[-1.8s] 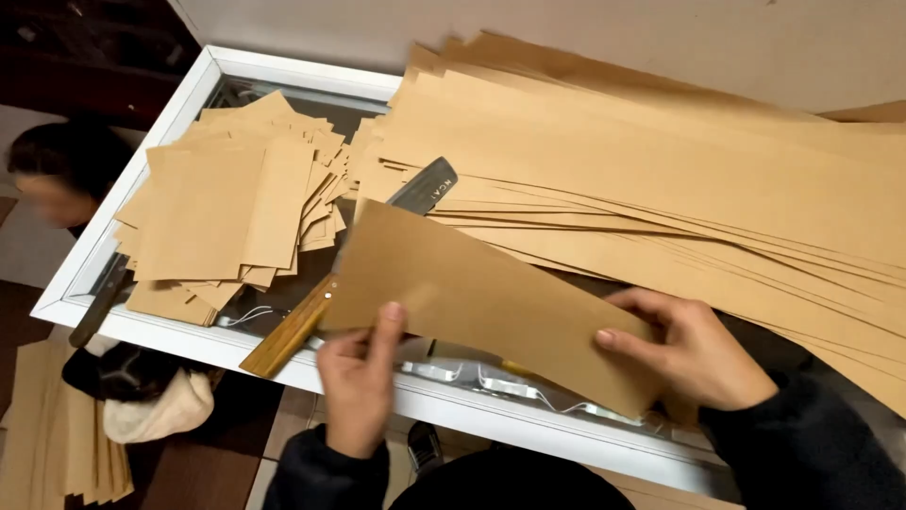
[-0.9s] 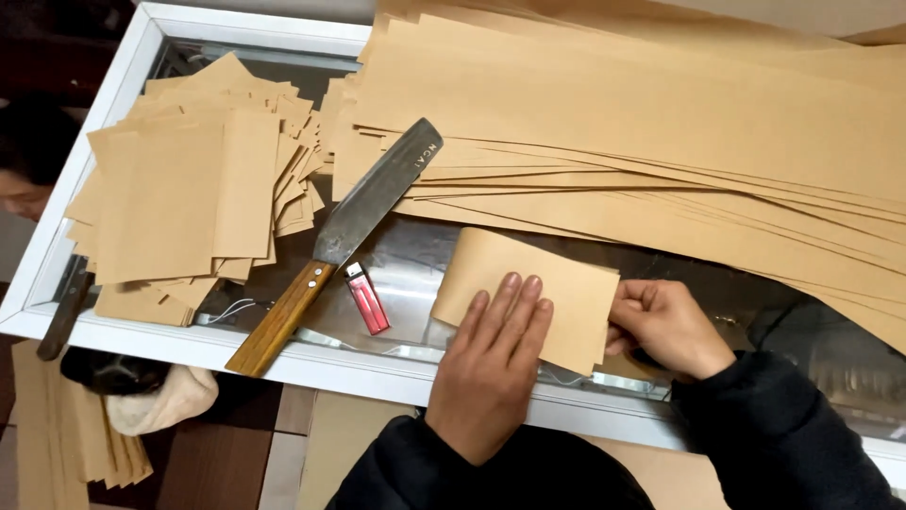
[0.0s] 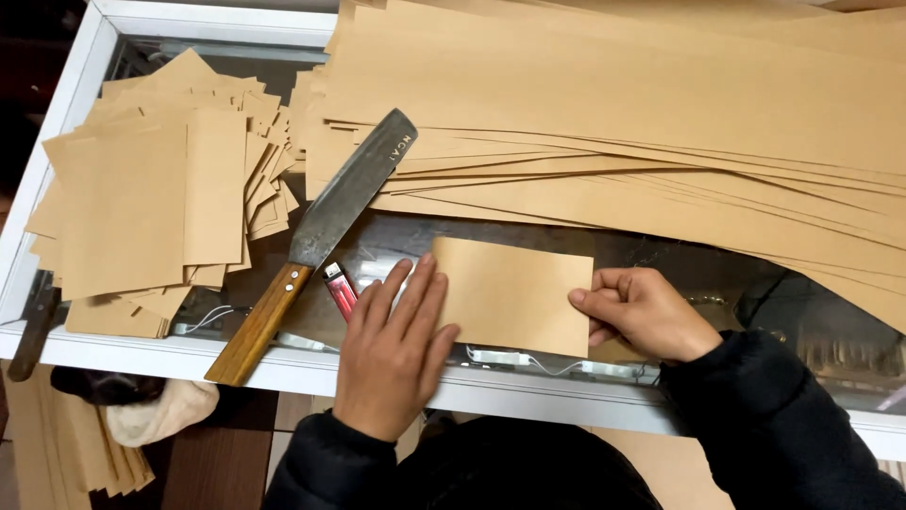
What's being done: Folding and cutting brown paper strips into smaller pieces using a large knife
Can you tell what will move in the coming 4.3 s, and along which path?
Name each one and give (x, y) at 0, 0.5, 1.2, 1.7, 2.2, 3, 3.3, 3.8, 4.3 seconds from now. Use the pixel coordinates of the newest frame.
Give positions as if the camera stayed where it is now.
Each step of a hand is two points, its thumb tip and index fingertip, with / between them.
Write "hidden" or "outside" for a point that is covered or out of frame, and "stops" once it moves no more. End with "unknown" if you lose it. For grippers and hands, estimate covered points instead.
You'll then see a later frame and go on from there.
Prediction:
brown paper strip: (510, 295) (506, 299) (507, 299) (506, 299) (507, 300) (506, 300) (505, 301) (506, 300) (491, 282)
right hand: (570, 296)/(592, 318) (573, 298)/(595, 320) (574, 298)/(592, 317) (576, 294)/(589, 315) (576, 298)/(597, 317) (575, 299)/(594, 316) (574, 298)/(589, 316) (579, 299)/(586, 312) (468, 323)/(465, 284)

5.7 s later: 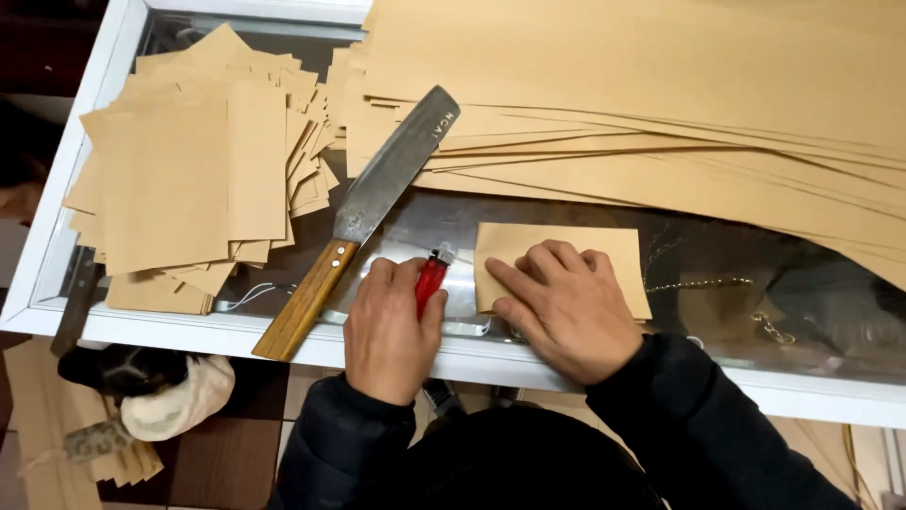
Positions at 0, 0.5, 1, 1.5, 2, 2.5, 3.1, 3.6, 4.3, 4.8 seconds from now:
brown paper strip: (559, 266) (562, 263) (559, 260) (556, 265) (555, 269) (555, 266) (558, 267) (553, 272) (535, 332) (485, 365)
red lighter: (430, 280) (474, 258) (474, 198) (474, 246) (470, 318) (475, 220) (480, 285) (427, 295) (421, 350) (421, 350)
left hand: (440, 297)/(421, 264) (472, 275)/(486, 252) (470, 222)/(473, 199) (472, 268)/(476, 246) (466, 327)/(468, 316) (462, 240)/(468, 225) (471, 301)/(471, 282) (428, 301)/(393, 248) (457, 317)/(429, 254) (444, 352)/(448, 347)
right hand: (495, 304)/(487, 268) (491, 306)/(486, 267) (491, 293)/(486, 261) (498, 301)/(489, 265) (494, 305)/(488, 263) (489, 314)/(488, 262) (491, 312)/(489, 262) (554, 295)/(579, 210) (562, 329)/(574, 312) (522, 379)/(526, 319)

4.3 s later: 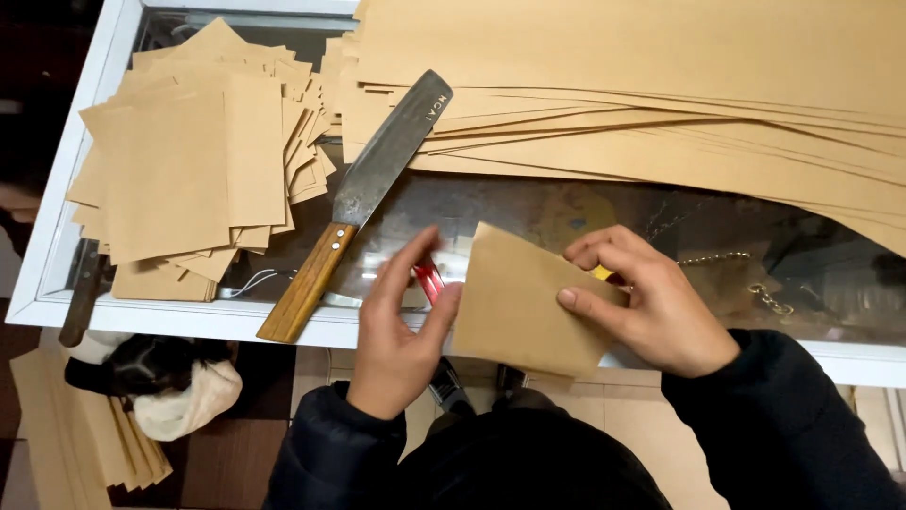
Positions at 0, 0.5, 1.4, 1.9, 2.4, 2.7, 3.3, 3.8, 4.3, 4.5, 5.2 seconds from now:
brown paper strip: (538, 305) (490, 337) (592, 309) (612, 284) (631, 259) (626, 257) (624, 259) (585, 272) (565, 294) (569, 294) (601, 294)
large knife with wooden handle: (358, 201) (358, 201) (358, 201) (339, 212) (379, 295) (381, 294) (381, 294) (429, 282) (466, 277) (465, 283) (403, 317)
left hand: (460, 290)/(431, 230) (449, 323)/(453, 319) (358, 277)/(329, 237) (331, 265)/(297, 214) (359, 336)/(331, 299) (362, 336)/(337, 298) (362, 334)/(336, 297) (412, 327)/(381, 287) (449, 314)/(421, 274) (444, 317)/(422, 279) (381, 351)/(353, 310)
right hand: (564, 301)/(576, 283) (527, 349)/(528, 293) (596, 340)/(598, 340) (632, 301)/(609, 306) (646, 282)/(627, 284) (643, 283)/(623, 282) (641, 283)/(622, 284) (598, 300)/(586, 296) (578, 318)/(582, 329) (585, 320)/(580, 328) (614, 319)/(609, 326)

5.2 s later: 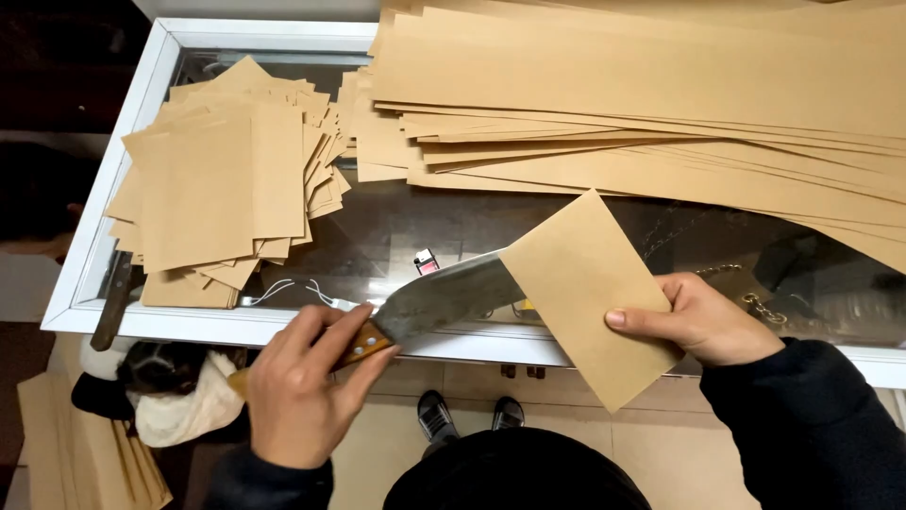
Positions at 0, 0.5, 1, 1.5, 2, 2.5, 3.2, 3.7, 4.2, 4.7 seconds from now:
brown paper strip: (597, 297) (564, 307) (594, 301) (549, 318) (577, 319) (555, 327) (553, 340) (555, 311) (522, 283) (359, 267)
large knife with wooden handle: (413, 315) (466, 296) (396, 314) (463, 293) (407, 306) (451, 310) (423, 308) (319, 253) (350, 229) (344, 233)
left hand: (393, 347)/(368, 308) (451, 328)/(427, 292) (378, 345)/(352, 300) (448, 325)/(424, 283) (390, 342)/(363, 293) (437, 341)/(412, 298) (407, 340)/(382, 295) (314, 299)/(274, 267) (348, 267)/(315, 235) (328, 311)/(283, 244)
right hand: (611, 320)/(606, 328) (584, 330)/(576, 336) (612, 327)/(601, 331) (570, 340)/(559, 341) (598, 339)/(587, 336) (575, 347)/(570, 349) (574, 360)/(583, 363) (570, 332)/(564, 340) (544, 301)/(521, 309) (426, 309)/(417, 321)

